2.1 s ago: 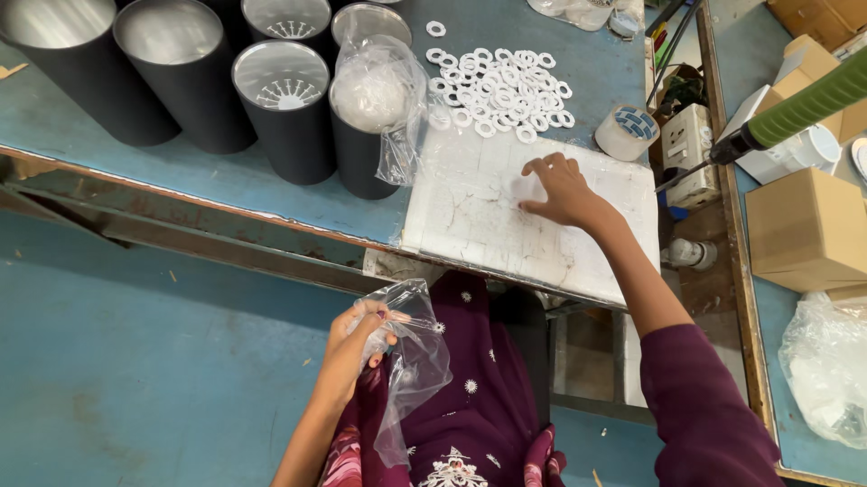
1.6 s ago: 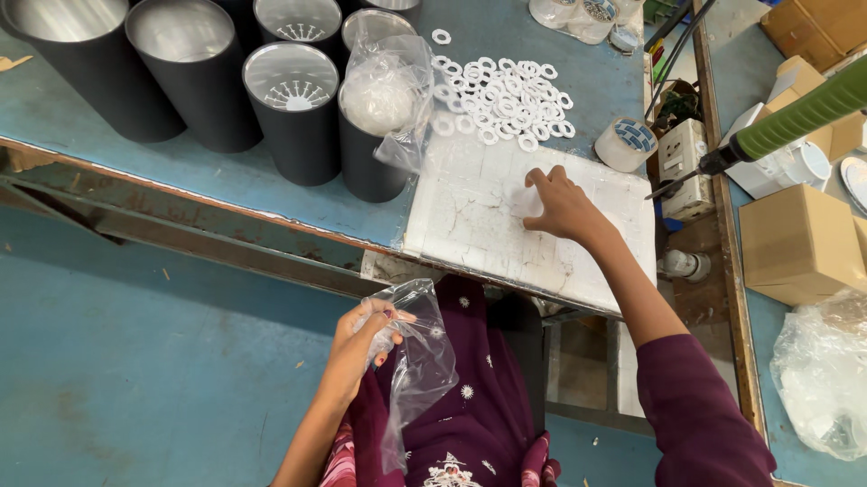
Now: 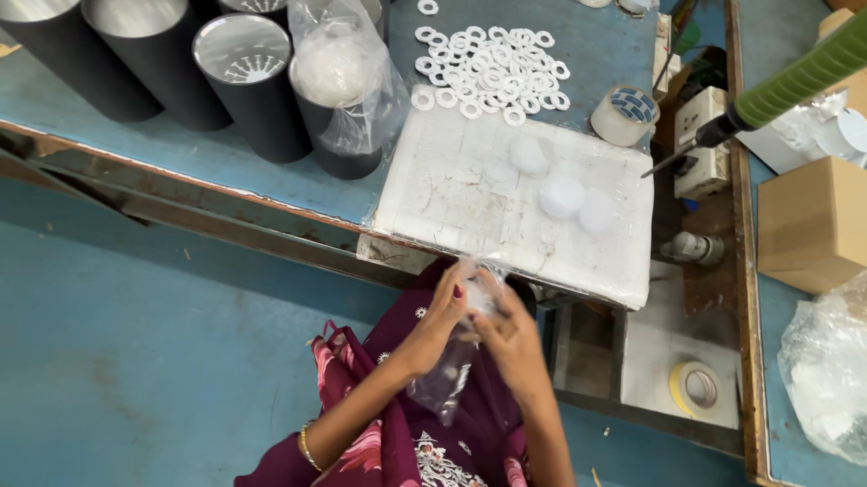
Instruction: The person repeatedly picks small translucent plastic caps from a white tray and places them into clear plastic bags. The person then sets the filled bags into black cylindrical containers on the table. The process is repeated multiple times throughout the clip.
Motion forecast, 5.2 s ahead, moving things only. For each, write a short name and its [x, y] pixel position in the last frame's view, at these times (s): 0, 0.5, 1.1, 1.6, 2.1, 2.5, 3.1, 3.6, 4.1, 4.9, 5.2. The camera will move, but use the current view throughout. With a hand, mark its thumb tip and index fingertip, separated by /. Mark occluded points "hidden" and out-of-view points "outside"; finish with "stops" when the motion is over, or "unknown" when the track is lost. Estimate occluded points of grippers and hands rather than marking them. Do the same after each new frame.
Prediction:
empty clear plastic bag: [461, 325] [487, 305] [463, 314] [277, 64] [341, 36] [356, 23] [363, 53] [373, 63] [367, 67] [374, 67] [360, 81]
clear bag stuffed with crumpled plastic: [341, 76] [341, 76] [341, 76] [341, 76] [341, 76] [341, 76] [363, 85] [379, 91] [367, 80] [369, 79] [331, 104]
left hand: [461, 289]/[469, 256] [499, 338]/[478, 258] [481, 320]/[488, 273] [265, 47]/[244, 13] [346, 48]/[341, 6] [351, 6]/[353, 0] [339, 82]/[344, 60] [346, 101]/[343, 48] [346, 120]/[362, 45] [352, 96]/[374, 92] [349, 88]/[344, 84]
right hand: [480, 315]/[486, 275] [507, 317]/[505, 298] [469, 317]/[471, 288] [498, 309]/[493, 303] [511, 339]/[506, 338] [514, 340]/[510, 336] [516, 338]/[512, 333] [514, 333]/[510, 327] [513, 342]/[509, 338] [510, 338]/[505, 331] [503, 334]/[497, 330]

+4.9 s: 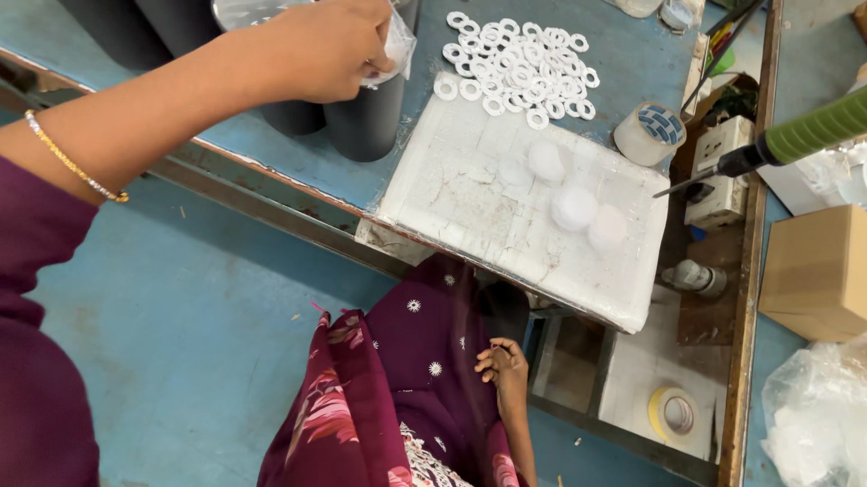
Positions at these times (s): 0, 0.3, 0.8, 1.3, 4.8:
empty clear plastic bag: [394, 43] [377, 57] hidden hidden hidden
clear bag stuffed with crumpled plastic: [387, 57] [358, 71] hidden hidden hidden
large plastic bag of packets: [817, 417] [817, 417] [817, 417] [817, 417] outside
left hand: [366, 71]/[390, 70] [365, 62]/[360, 57] [426, 354]/[428, 347] [384, 267]/[384, 261] unknown
right hand: [494, 342]/[489, 334] [487, 336]/[481, 331] [463, 349]/[461, 345] [838, 474]/[832, 468] outside

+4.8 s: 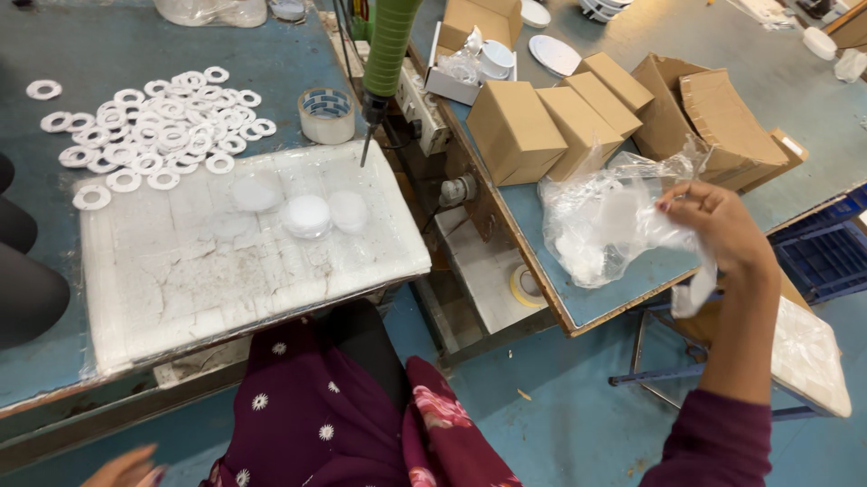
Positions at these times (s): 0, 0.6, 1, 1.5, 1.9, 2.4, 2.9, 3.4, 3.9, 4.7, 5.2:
large plastic bag of packets: [610, 219] [534, 246] stops
clear plastic sleeve of caps: [681, 243] [320, 392] [86, 439] [192, 444] outside outside outside stops
clear plastic sleeve of caps: [694, 277] [388, 375] [246, 411] [255, 453] [326, 392] [336, 416] [323, 397] [291, 374] [298, 420] [301, 400] [306, 409]
right hand: [662, 210]/[658, 205] [360, 344]/[354, 337] [263, 388]/[245, 360] [284, 402]/[266, 396] [327, 357]/[316, 369] [339, 384]/[328, 396] [336, 371]/[326, 369] [332, 353]/[317, 351] [325, 378]/[315, 371] [337, 375]/[321, 374] [333, 384]/[328, 387]

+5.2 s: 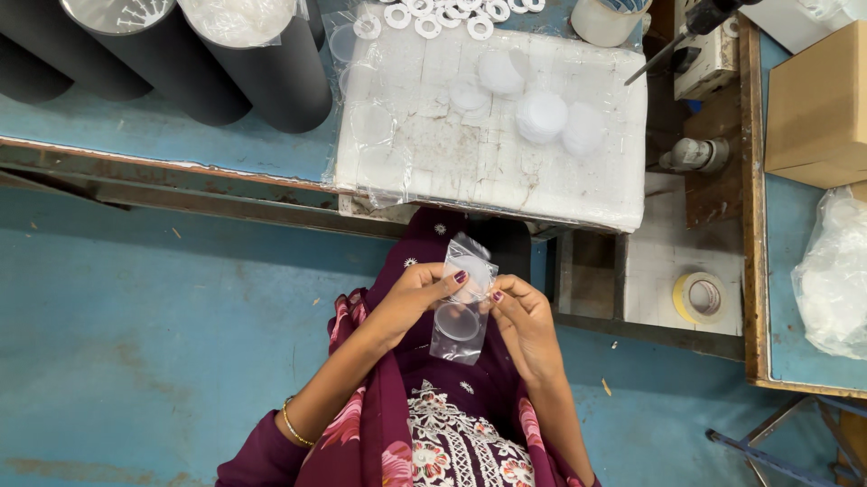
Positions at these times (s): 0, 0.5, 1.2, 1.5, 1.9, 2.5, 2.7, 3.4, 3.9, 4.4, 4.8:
clear plastic sleeve of caps: [462, 300] [506, 270] [452, 286] [454, 311] [449, 320] [456, 313] [453, 316] [453, 321] [455, 317] [450, 314] [443, 315]
left hand: [458, 278]/[472, 285] [472, 292]/[478, 273] [446, 290]/[450, 292] [450, 305]/[447, 309] [439, 309]/[439, 314] [433, 298]/[425, 305] [440, 308]/[436, 302] [451, 326]/[445, 313] [440, 306]/[436, 305] [434, 301]/[431, 307] [444, 291]/[438, 268]
right hand: [495, 293]/[489, 294] [481, 293]/[479, 291] [467, 298]/[471, 299] [461, 311]/[468, 310] [466, 318]/[465, 333] [482, 309]/[483, 309] [469, 314]/[472, 300] [456, 320]/[458, 305] [470, 309]/[471, 309] [473, 295]/[474, 298] [467, 293]/[471, 303]

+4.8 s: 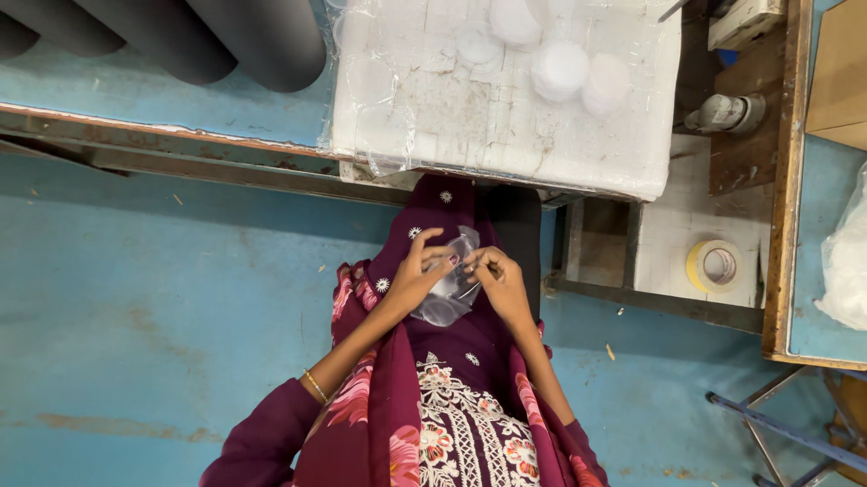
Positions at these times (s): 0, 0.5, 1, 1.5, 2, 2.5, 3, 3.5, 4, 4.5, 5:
clear plastic sleeve of caps: [448, 284] [449, 282] [454, 288] [470, 262] [471, 249] [470, 254] [456, 235] [461, 252] [428, 231] [478, 222] [505, 272]
small stack of translucent caps: hidden hidden hidden hidden hidden hidden [514, 279] [524, 284] [535, 289] hidden hidden
left hand: [450, 260]/[444, 235] [456, 250]/[456, 250] [450, 247]/[454, 250] [447, 246]/[454, 249] [449, 246]/[451, 248] [451, 260]/[457, 260] [412, 232]/[423, 239] [423, 248]/[448, 251] [384, 228]/[418, 237] [373, 204]/[403, 219] [446, 250]/[455, 247]
right hand: [474, 262]/[478, 272] [460, 266]/[468, 263] [474, 263]/[480, 254] [509, 243]/[504, 254] [482, 265]/[491, 252] [492, 262]/[476, 257] [532, 269]/[522, 259] [471, 272]/[475, 259] [546, 284]/[527, 266] [491, 254]/[489, 261] [492, 256]/[495, 264]

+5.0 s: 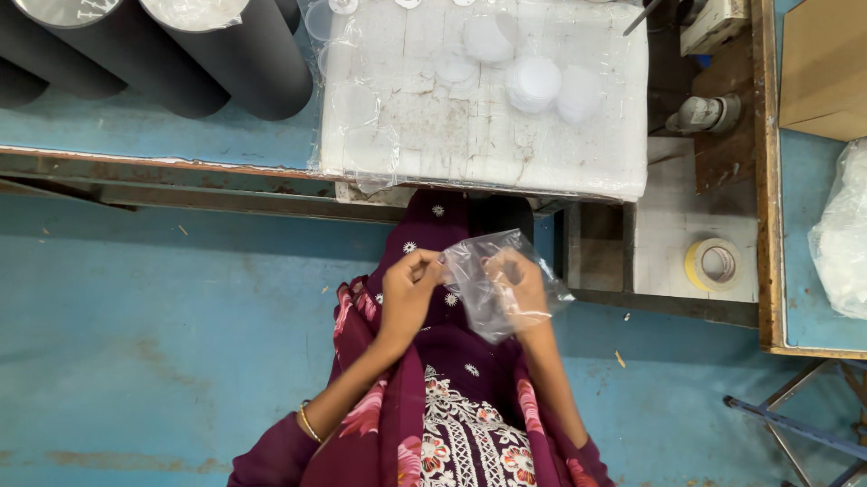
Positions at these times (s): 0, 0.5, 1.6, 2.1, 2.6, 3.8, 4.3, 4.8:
clear plastic sleeve of caps: [499, 281] [472, 231] [445, 232] [455, 232] [495, 226] [468, 236] [463, 229] [326, 177]
small stack of translucent caps: hidden hidden hidden hidden hidden [490, 288] [472, 287] [520, 229]
left hand: [439, 264]/[448, 260] [430, 242]/[433, 244] [402, 222]/[403, 229] [413, 222]/[419, 233] [453, 249]/[461, 261] [424, 238]/[444, 248] [409, 236]/[433, 245] [293, 214]/[327, 206]
right hand: [484, 267]/[488, 274] [473, 275]/[478, 290] [452, 302]/[452, 317] [530, 267]/[527, 278] [464, 265]/[483, 248] [495, 278]/[487, 259] [471, 274]/[467, 248] [518, 226]/[514, 207]

